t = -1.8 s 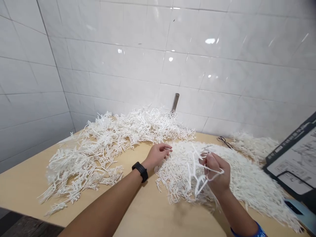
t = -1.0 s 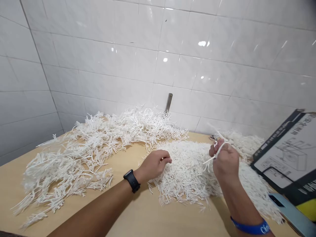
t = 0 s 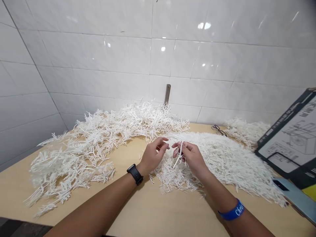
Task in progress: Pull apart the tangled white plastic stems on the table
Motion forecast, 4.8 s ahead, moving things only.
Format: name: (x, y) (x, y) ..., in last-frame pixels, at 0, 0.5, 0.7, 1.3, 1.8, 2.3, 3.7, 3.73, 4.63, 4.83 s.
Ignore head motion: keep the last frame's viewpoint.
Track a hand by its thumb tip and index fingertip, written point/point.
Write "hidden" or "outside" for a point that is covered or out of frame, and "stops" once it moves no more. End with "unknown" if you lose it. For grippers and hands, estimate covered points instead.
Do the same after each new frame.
white branched plastic stem: (179, 153) (191, 150) (190, 148) (192, 151) (198, 152) (198, 155) (178, 153) (179, 153) (193, 176) (190, 176)
left hand: (168, 145)/(169, 141) (170, 147)/(173, 149) (172, 149)/(176, 151) (173, 150)/(170, 161) (173, 154)/(175, 155) (176, 153)/(181, 153) (162, 144)/(167, 143) (161, 143)/(167, 143) (161, 146)/(162, 144) unknown
right hand: (178, 141)/(173, 148) (186, 141)/(179, 140) (185, 141)/(179, 138) (190, 138)/(188, 144) (201, 137)/(200, 144) (198, 138)/(199, 147) (181, 150)/(176, 137) (180, 150)/(176, 137) (182, 146)/(177, 153) (178, 148)/(173, 154)

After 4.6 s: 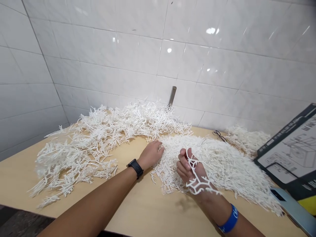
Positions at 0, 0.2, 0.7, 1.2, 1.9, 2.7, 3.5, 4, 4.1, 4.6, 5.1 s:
white branched plastic stem: (197, 179) (194, 179) (258, 143) hidden hidden hidden hidden hidden hidden hidden hidden
right hand: (187, 149)/(181, 155) (182, 150)/(177, 156) (244, 119)/(237, 119) (187, 125)/(188, 126) (204, 150)/(202, 138) (199, 163)/(197, 145) (212, 167)/(203, 147) (208, 166)/(198, 146) (208, 160)/(199, 146) (214, 169)/(207, 148) (207, 165)/(201, 141)

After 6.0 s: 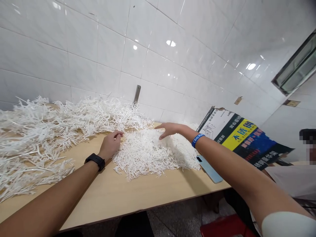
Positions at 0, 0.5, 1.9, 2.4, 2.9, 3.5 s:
left hand: (120, 136)/(123, 136) (121, 136)/(124, 136) (113, 137)/(118, 133) (117, 137)/(122, 135) stops
right hand: (160, 140)/(154, 129) (168, 139)/(165, 126) (116, 119)/(114, 108) unknown

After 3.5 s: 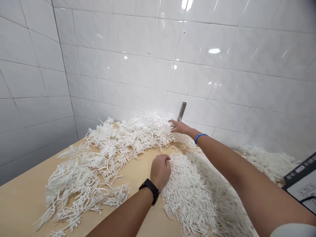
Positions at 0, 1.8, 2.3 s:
left hand: (165, 162)/(171, 162) (181, 173)/(175, 166) (168, 216)/(165, 186)
right hand: (171, 132)/(167, 121) outside outside

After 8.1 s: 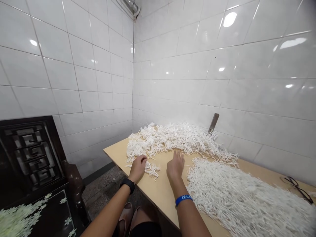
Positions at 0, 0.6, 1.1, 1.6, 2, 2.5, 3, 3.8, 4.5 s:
small clump of white plastic stems: (151, 169) (150, 164) (157, 168) (164, 172) (160, 174) (159, 172) (158, 173) (162, 167) (153, 169)
left hand: (145, 158)/(147, 159) (150, 167)/(152, 165) unknown
right hand: (173, 161)/(174, 152) (151, 166)/(152, 168) (144, 194)/(144, 171) (141, 187)/(138, 174) (166, 165)/(163, 162) (158, 165)/(159, 170) (158, 165)/(162, 173) (164, 163)/(163, 164) (153, 166)/(154, 171)

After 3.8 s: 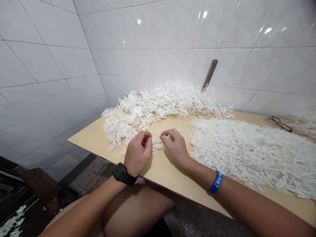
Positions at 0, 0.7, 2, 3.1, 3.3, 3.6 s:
small clump of white plastic stems: (159, 142) (149, 147) (151, 144) (153, 145) (148, 147) (149, 142)
left hand: (150, 140)/(152, 140) (146, 134)/(156, 134) (150, 137)/(157, 139) (156, 143)/(162, 145) (149, 135)/(156, 142) (145, 133)/(153, 136)
right hand: (162, 136)/(161, 138) (149, 146)/(152, 151) (162, 137)/(166, 150) (150, 149)/(152, 150) (151, 152)/(150, 159) (162, 142)/(158, 141)

